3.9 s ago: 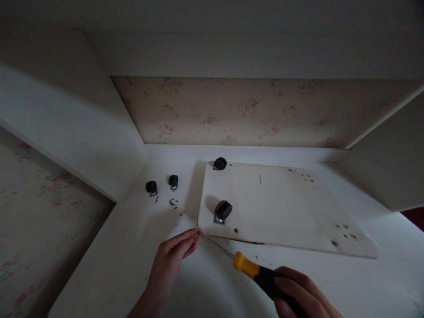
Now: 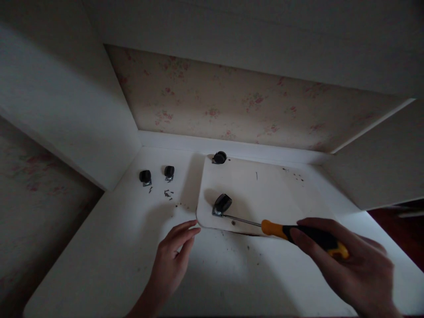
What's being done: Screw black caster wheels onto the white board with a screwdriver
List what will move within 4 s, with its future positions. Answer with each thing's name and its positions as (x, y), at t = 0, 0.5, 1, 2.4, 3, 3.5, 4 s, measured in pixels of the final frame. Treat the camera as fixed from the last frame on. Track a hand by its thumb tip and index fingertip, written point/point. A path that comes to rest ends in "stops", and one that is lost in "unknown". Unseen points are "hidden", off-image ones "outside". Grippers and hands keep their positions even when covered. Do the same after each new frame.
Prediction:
yellow and black screwdriver: (286, 232) (272, 223) (245, 193) (254, 193) (255, 193) (257, 196) (254, 202)
left hand: (193, 235)/(201, 231) (191, 235)/(198, 232) (199, 237)/(198, 223) (201, 205)/(211, 205) (203, 207)/(212, 206) (211, 208)/(213, 204) (210, 208)/(213, 203)
right hand: (295, 229)/(300, 229) (278, 219)/(281, 216) (234, 194)/(240, 179) (248, 197)/(249, 181) (254, 194)/(255, 183) (251, 197)/(255, 185) (249, 202)/(248, 186)

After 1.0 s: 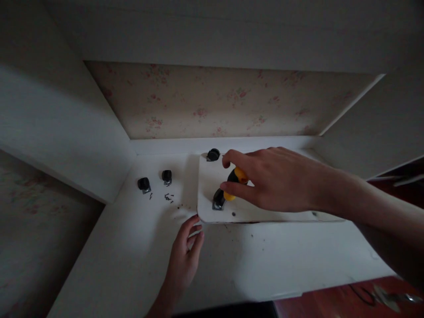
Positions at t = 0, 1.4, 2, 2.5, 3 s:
yellow and black screwdriver: (234, 183) (242, 181) (243, 181) (244, 184) (242, 189)
left hand: (202, 232)/(199, 220) (200, 202)/(210, 200) (202, 204)/(210, 202) (210, 203)/(212, 200) (209, 204)/(211, 199)
right hand: (224, 184)/(229, 170) (236, 185)/(238, 171) (242, 182)/(243, 173) (239, 185)/(243, 174) (237, 190)/(237, 176)

